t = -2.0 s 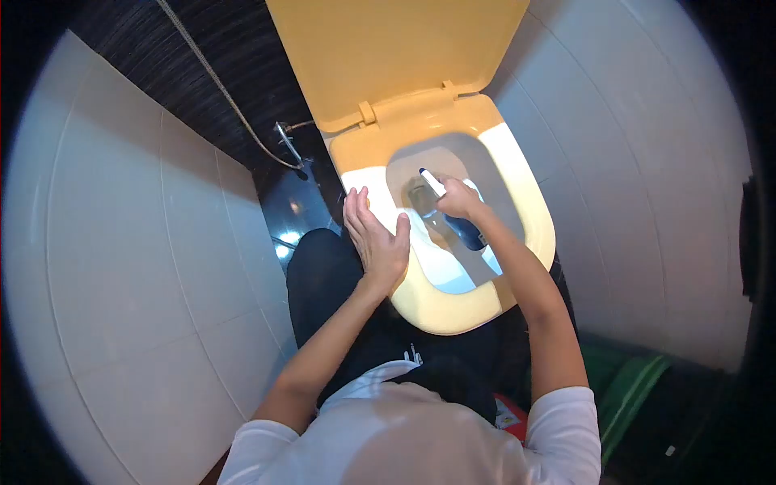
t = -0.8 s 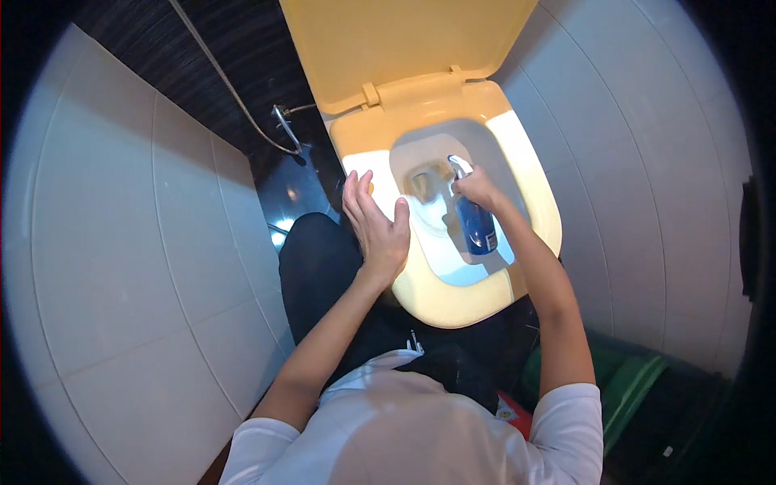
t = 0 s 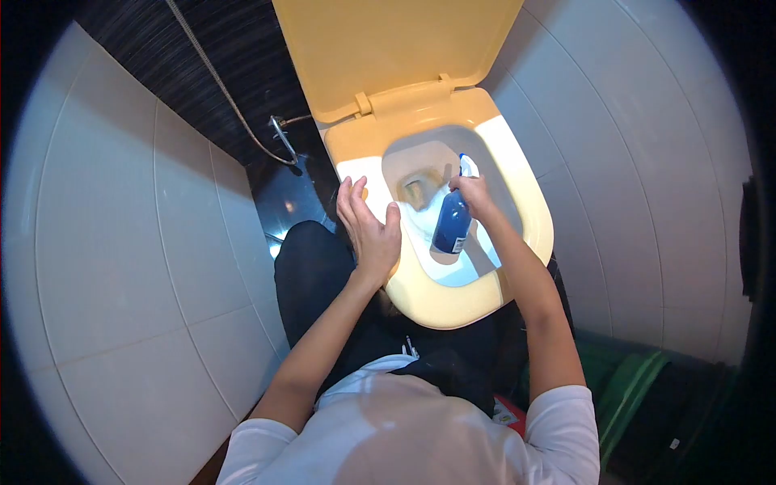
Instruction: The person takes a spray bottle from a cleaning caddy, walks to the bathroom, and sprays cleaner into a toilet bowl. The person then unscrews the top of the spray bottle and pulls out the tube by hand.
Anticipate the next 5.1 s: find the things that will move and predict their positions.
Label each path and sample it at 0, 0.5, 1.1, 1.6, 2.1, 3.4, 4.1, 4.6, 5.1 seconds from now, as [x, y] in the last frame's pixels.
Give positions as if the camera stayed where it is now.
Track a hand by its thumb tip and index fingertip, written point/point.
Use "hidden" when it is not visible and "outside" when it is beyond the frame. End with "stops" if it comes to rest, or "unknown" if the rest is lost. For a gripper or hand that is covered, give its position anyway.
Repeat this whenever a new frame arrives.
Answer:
blue cleaner bottle: [452, 224] [453, 239] [461, 237] [458, 242] [473, 241] [466, 162] [444, 154] [415, 140] [396, 151]
white and blue trigger spray head: [468, 167] [458, 179] [468, 176] [464, 183] [474, 179] [477, 90] [495, 138] [433, 193] [420, 196]
left hand: [391, 207]/[362, 180] [389, 207]/[363, 181] [388, 208]/[363, 181] [388, 207]/[365, 180] [389, 208]/[366, 181] [488, 191]/[468, 139] [467, 181]/[439, 133] [451, 164]/[408, 120] [431, 161]/[388, 128]
right hand: [450, 184]/[454, 181] [443, 198]/[446, 195] [452, 197]/[454, 194] [449, 203]/[450, 199] [458, 199]/[461, 198] [481, 134]/[480, 110] [513, 130]/[501, 108] [483, 166]/[483, 159] [431, 195]/[429, 191]

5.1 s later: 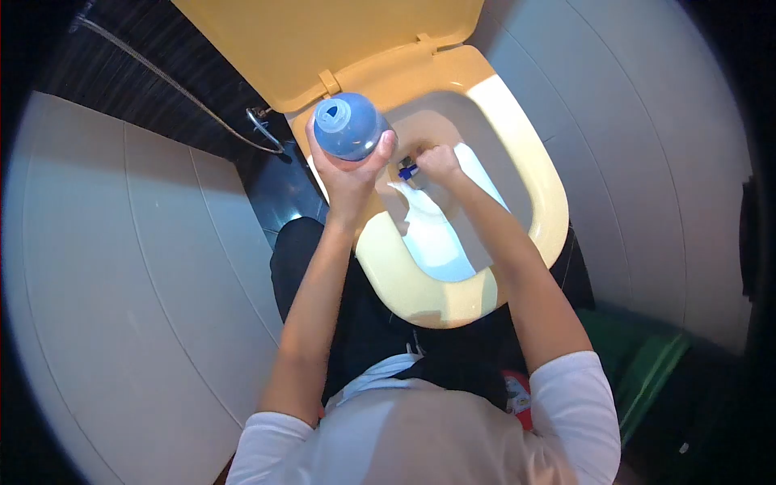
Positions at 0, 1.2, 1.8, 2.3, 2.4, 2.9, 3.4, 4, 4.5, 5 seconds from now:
blue cleaner bottle: [348, 129] [451, 167] [445, 170] [415, 152] [398, 147] [379, 143] [378, 140] [370, 135] [371, 133] [377, 135]
white and blue trigger spray head: [409, 171] [422, 125] [416, 123] [374, 112] [346, 116] [312, 124] [310, 121] [305, 121] [314, 114] [315, 117]
thin plastic dip tube: hidden hidden [478, 164] [517, 156] [557, 156] [464, 181] [438, 230] [419, 146] [440, 141] [487, 200]
left hand: [394, 132]/[334, 102] [473, 221]/[458, 139] [464, 213]/[445, 129] [430, 187]/[411, 121] [416, 173]/[388, 115] [405, 163]/[365, 114] [406, 161]/[362, 113] [404, 156]/[356, 112] [406, 150]/[358, 108] [411, 154]/[364, 111]
right hand: [426, 166]/[423, 161] [462, 141]/[449, 133] [501, 200]/[510, 174] [599, 161]/[596, 152] [619, 173]/[615, 164] [485, 179]/[485, 179] [465, 219]/[469, 223] [432, 147]/[435, 149] [467, 134]/[472, 136] [504, 184]/[513, 185]

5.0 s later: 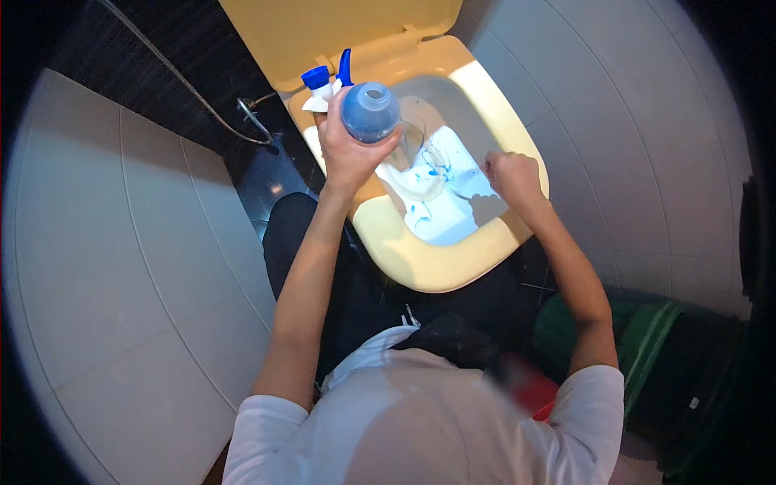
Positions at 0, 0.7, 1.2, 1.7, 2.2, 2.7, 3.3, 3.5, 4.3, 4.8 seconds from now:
blue cleaner bottle: [370, 113] [389, 126] [408, 133] [388, 132] [368, 122] [366, 131] [304, 135] [300, 138] [342, 124] [381, 118]
white and blue trigger spray head: [324, 90] [348, 91] [373, 89] [348, 95] [320, 97] [315, 102] [255, 116] [251, 121] [286, 99] [326, 83]
thin plastic dip tube: [468, 176] [516, 121] [472, 128] [485, 107] [492, 159] [444, 101] [387, 125] [398, 150] [442, 136] [487, 111]
left hand: [400, 130]/[359, 92] [403, 145]/[375, 98] [411, 159]/[396, 103] [403, 153]/[376, 105] [401, 139]/[358, 98] [401, 148]/[355, 103] [345, 148]/[292, 111] [341, 152]/[289, 116] [371, 141]/[325, 95] [401, 140]/[360, 85]
right hand: [484, 161]/[491, 162] [580, 141]/[574, 141] [523, 130]/[523, 129] [553, 126]/[547, 135] [506, 158]/[517, 162] [464, 103]/[468, 103] [408, 133]/[416, 138] [422, 164]/[431, 168] [496, 143]/[497, 143] [579, 125]/[572, 127]

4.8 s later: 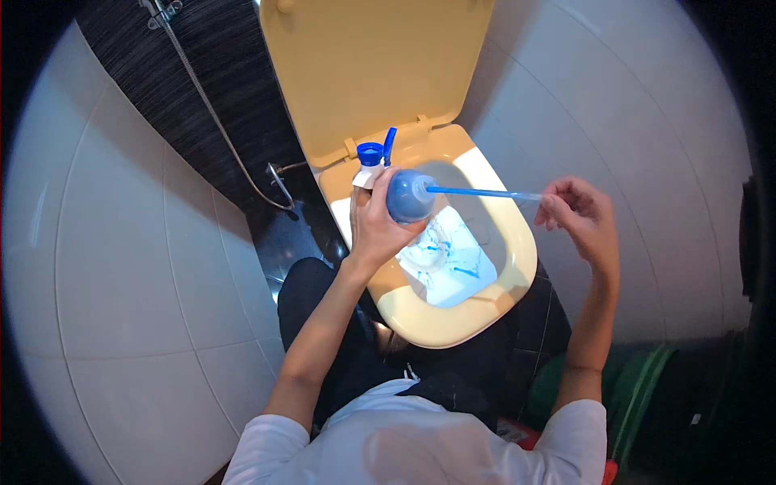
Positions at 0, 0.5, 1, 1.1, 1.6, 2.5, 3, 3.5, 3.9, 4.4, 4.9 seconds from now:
blue cleaner bottle: [410, 196] [420, 210] [401, 200] [401, 200] [400, 200] [400, 201] [400, 201] [408, 209] [393, 208] [365, 201] hidden
white and blue trigger spray head: [372, 165] [387, 178] [367, 175] [366, 174] [363, 175] [364, 177] [366, 177] [376, 174] [360, 177] [328, 179] hidden
thin plastic dip tube: [485, 193] [457, 195] [458, 267] [458, 262] [454, 259] [456, 250] [468, 225] [449, 209] [445, 194] [416, 245] [419, 254]
left hand: [421, 214]/[398, 170] [429, 228]/[413, 184] [421, 215]/[394, 178] [420, 215]/[394, 180] [420, 217]/[394, 181] [419, 217]/[393, 180] [417, 219]/[392, 181] [417, 226]/[397, 184] [408, 226]/[385, 184] [392, 221]/[357, 181] unknown
right hand: [545, 197]/[542, 200] [481, 189]/[481, 189] [487, 254]/[487, 255] [476, 258]/[476, 258] [477, 254]/[471, 252] [476, 247]/[474, 247] [501, 226]/[501, 223] [492, 207]/[495, 200] [493, 189]/[490, 180] [432, 230]/[432, 228] [436, 252]/[434, 251]

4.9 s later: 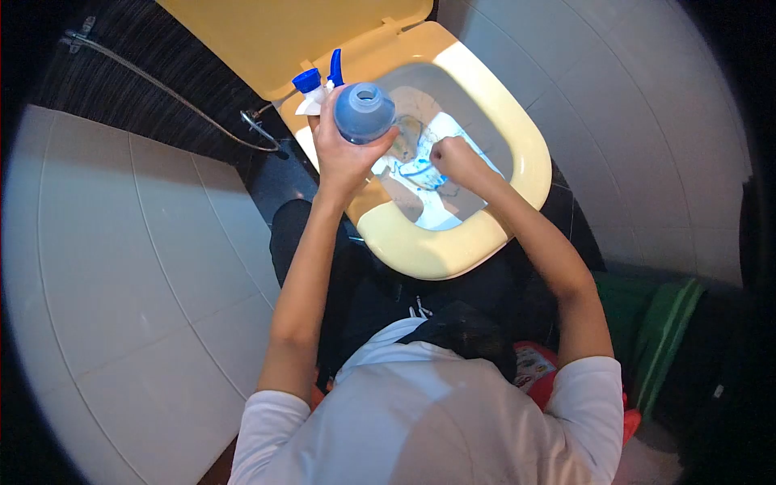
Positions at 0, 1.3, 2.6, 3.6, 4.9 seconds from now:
blue cleaner bottle: hidden [407, 112] [358, 103] [378, 106] [389, 98]
white and blue trigger spray head: hidden [364, 76] [315, 81] [332, 80] [344, 76]
thin plastic dip tube: [418, 171] [423, 101] [415, 178] [454, 171] [492, 93]
right hand: [436, 166]/[435, 166] [437, 99]/[439, 93] [438, 164]/[433, 164] [467, 160]/[460, 159] [533, 93]/[526, 89]

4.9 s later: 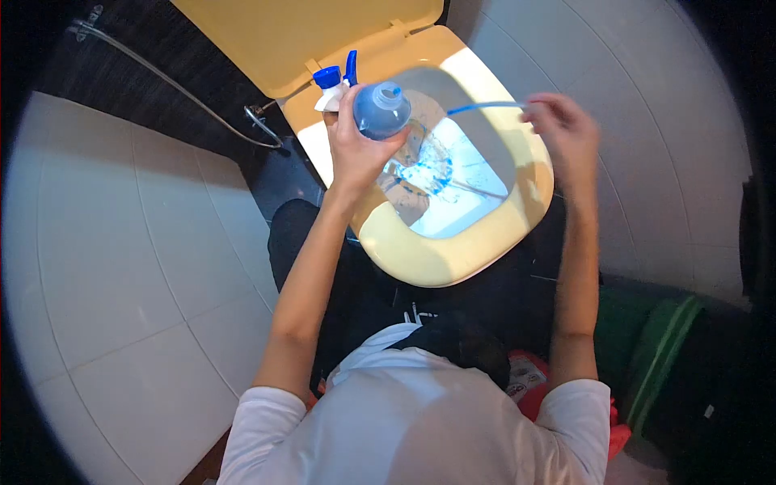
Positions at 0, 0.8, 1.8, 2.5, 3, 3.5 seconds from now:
thin plastic dip tube: [489, 104] [436, 141] [459, 166] [463, 131] [423, 75] [417, 94]
right hand: [533, 105]/[527, 100] [455, 136]/[451, 133] [485, 160]/[484, 155] [506, 134]/[504, 127] [508, 51]/[500, 41] [426, 92]/[419, 57]

